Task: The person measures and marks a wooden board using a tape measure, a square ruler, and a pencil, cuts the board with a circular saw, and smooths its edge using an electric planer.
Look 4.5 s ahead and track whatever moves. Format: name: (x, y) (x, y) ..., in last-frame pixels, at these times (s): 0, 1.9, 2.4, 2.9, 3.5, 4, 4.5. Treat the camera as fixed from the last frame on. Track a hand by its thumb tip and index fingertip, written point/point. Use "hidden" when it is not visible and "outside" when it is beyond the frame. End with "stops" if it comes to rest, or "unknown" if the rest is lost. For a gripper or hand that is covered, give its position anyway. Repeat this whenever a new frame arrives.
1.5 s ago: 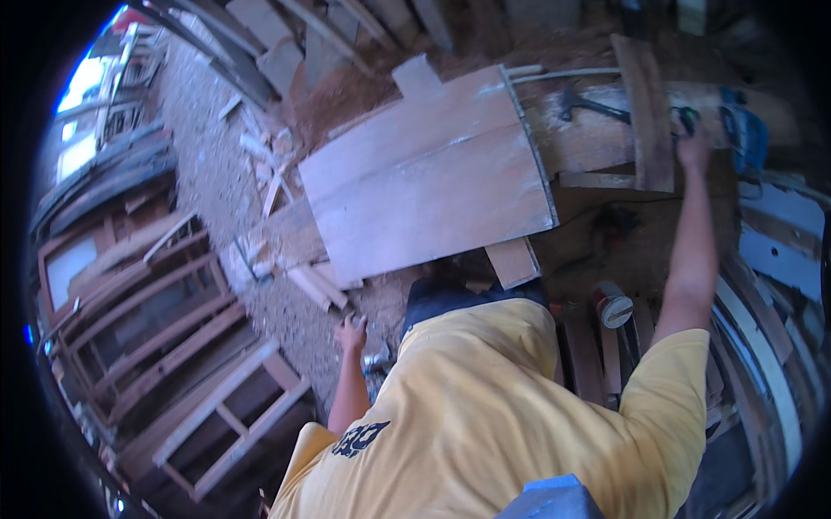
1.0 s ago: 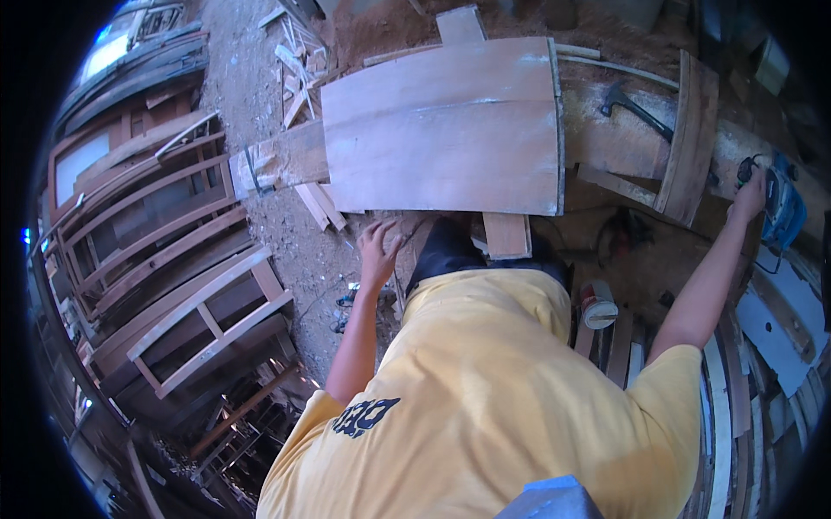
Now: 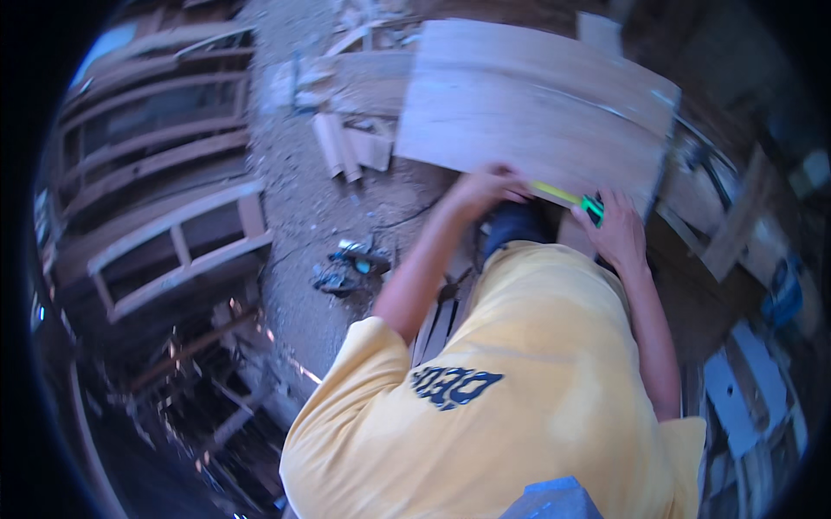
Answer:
green tape measure: (592, 209) hidden hidden (660, 208) stops
black pencil: hidden hidden (720, 303) (655, 260) (641, 242) stops
left hand: (517, 173)/(516, 175) (400, 126)/(371, 119) (501, 144)/(458, 82) (567, 160)/(553, 96) (617, 188)/(609, 111) (614, 187)/(606, 109) unknown

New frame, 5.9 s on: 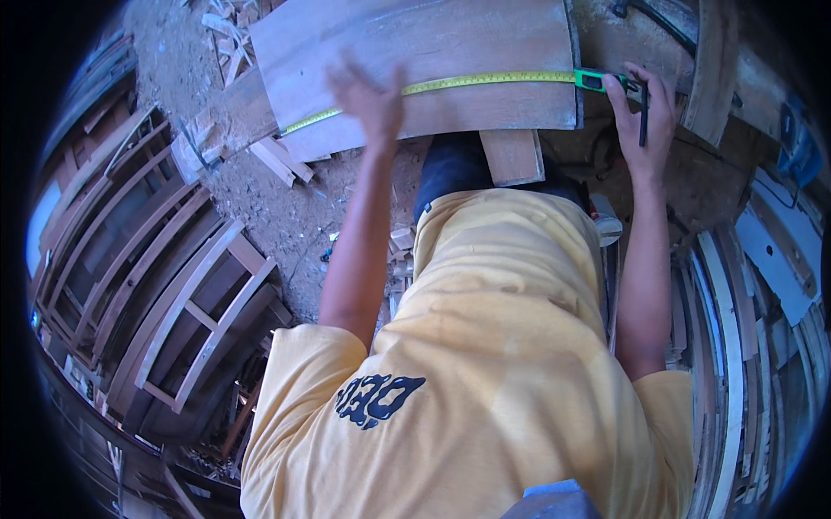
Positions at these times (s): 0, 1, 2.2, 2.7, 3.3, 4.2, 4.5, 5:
green tape measure: (602, 82) outside outside stops
black pencil: (644, 114) (647, 4) (594, 5) outside (604, 0) outside stops
left hand: (407, 65)/(338, 50) (251, 78)/(254, 83) (273, 26)/(241, 40) outside outside stops
right hand: (614, 78)/(633, 67) outside outside outside outside outside outside outside

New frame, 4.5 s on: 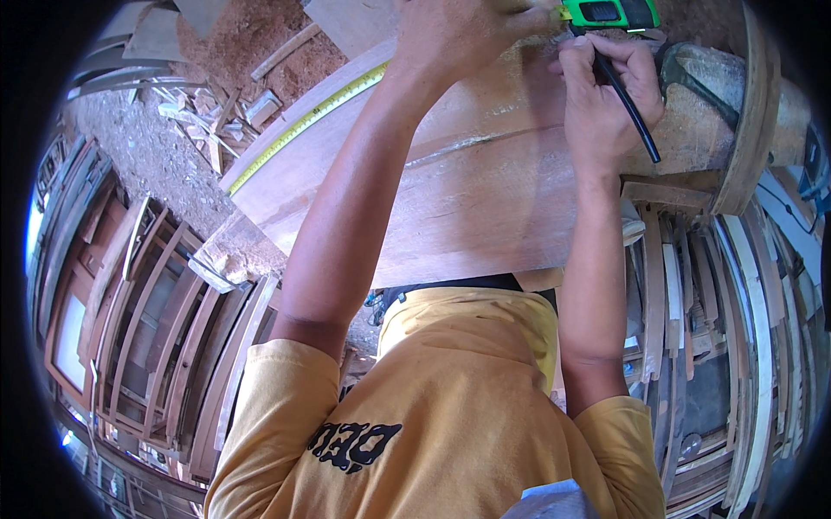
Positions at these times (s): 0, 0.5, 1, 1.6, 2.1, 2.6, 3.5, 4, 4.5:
green tape measure: (610, 12) (610, 12) (610, 12) (609, 9) (530, 118) (689, 128) (671, 137) stops
black pencil: (621, 96) (620, 94) (619, 98) (668, 88) (590, 167) (642, 233) (672, 283) (642, 253) (623, 275)
metal square ruler: (212, 271) (212, 271) (212, 271) (212, 271) (212, 271) (212, 271) (197, 245) (398, 163) (562, 229)
left hand: (551, 15)/outside (548, 14)/outside (547, 14)/outside (539, 2)/outside (416, 171)/(401, 171) (387, 222)/(362, 202) (220, 267)/(219, 263) (316, 159)/(320, 147) (526, 282)/(537, 284)
right hand: (575, 39)/(585, 41) (573, 38)/(582, 42) (571, 41)/(582, 45) (609, 16)/(656, 4) (506, 149)/(565, 100) (670, 116)/(703, 134) (674, 266)/(683, 261) (639, 237)/(646, 225) (621, 253)/(609, 233)

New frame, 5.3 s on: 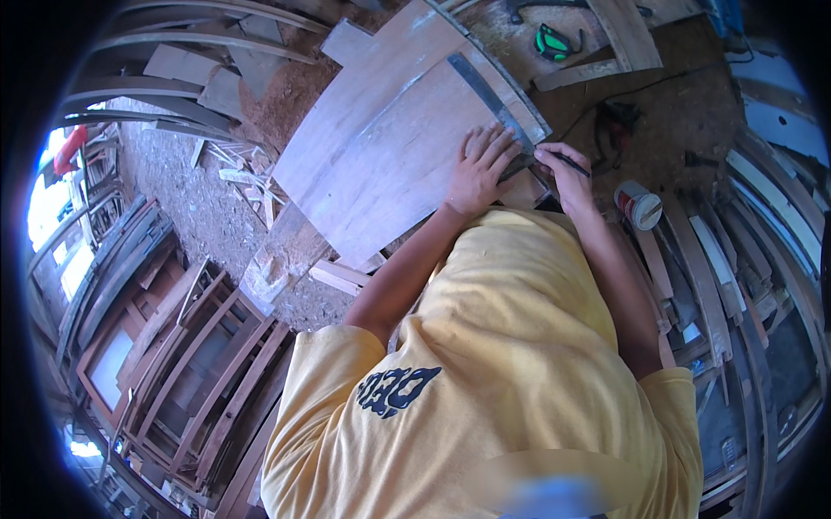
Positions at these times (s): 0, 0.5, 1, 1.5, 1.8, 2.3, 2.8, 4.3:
black pencil: (569, 162) (576, 153) (576, 151) (577, 152) (577, 150) (578, 149) (578, 149) (502, 49)
left hand: (515, 176)/(518, 144) (527, 169)/(528, 131) (527, 169)/(530, 131) (529, 169)/(530, 130) (529, 168)/(525, 125) (530, 168)/(524, 124) (528, 169)/(524, 125) (515, 113)/(468, 56)
right hand: (538, 153)/(537, 149) (548, 142)/(545, 138) (549, 142)/(546, 138) (549, 141)/(547, 138) (549, 140)/(547, 138) (549, 141)/(547, 136) (547, 142)/(546, 139) (487, 51)/(486, 43)

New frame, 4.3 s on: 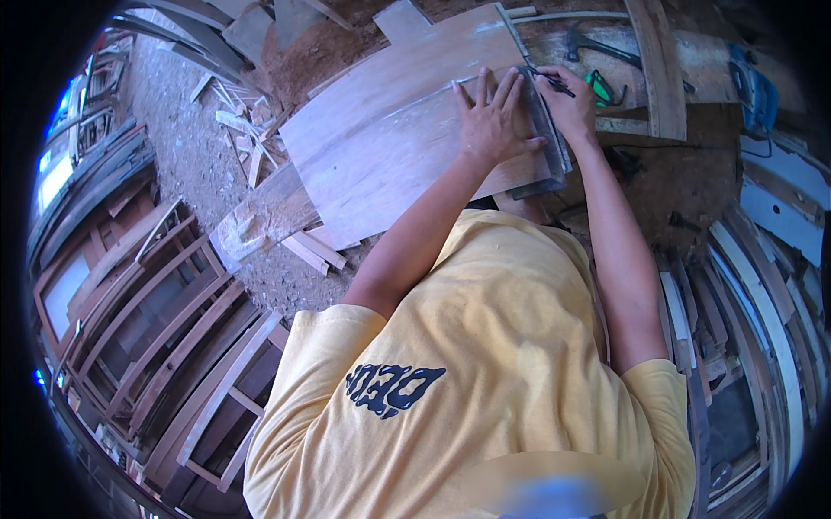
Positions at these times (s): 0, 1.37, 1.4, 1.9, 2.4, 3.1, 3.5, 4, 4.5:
black pencil: (553, 80) (555, 84) (553, 84) (577, 181) (578, 201) (587, 145) (564, 130) (555, 130) (547, 129)
metal square ruler: (541, 126) (542, 127) (541, 127) (535, 124) (540, 124) (481, 37) (507, 57) stops
left hand: (543, 142)/(519, 76) (542, 143)/(518, 75) (542, 143)/(518, 75) (539, 144)/(512, 76) (541, 198)/(538, 153) outside (462, 12)/(467, 6) (472, 13)/(472, 3) (475, 14)/(475, 1)
right hand: (540, 77)/(541, 70) (546, 84)/(544, 73) (544, 83)/(543, 72) (568, 182)/(573, 179) (556, 187)/(559, 204) (576, 130)/(575, 124) (553, 122)/(560, 113) (540, 125)/(550, 113) (537, 137)/(535, 107)

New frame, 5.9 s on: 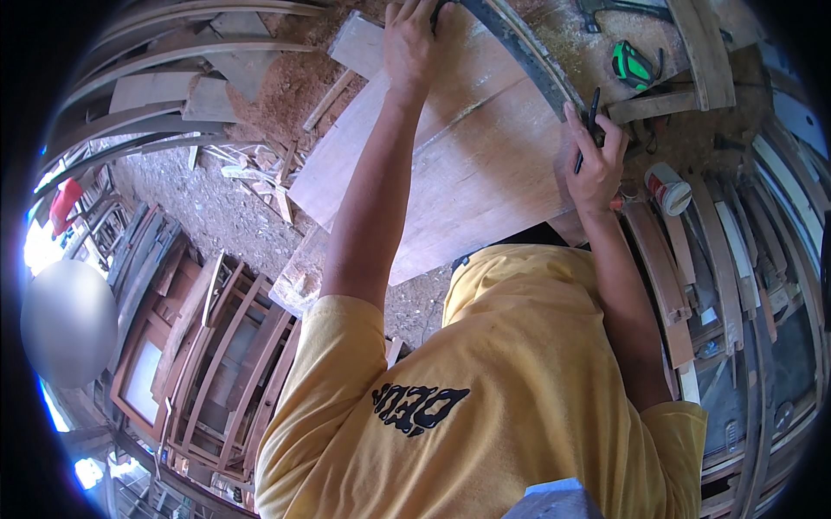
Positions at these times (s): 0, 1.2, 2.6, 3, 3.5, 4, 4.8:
left hand: (452, 4)/outside (472, 20)/outside (449, 12)/outside (447, 11)/outside (455, 17)/outside (433, 18)/outside (467, 14)/outside

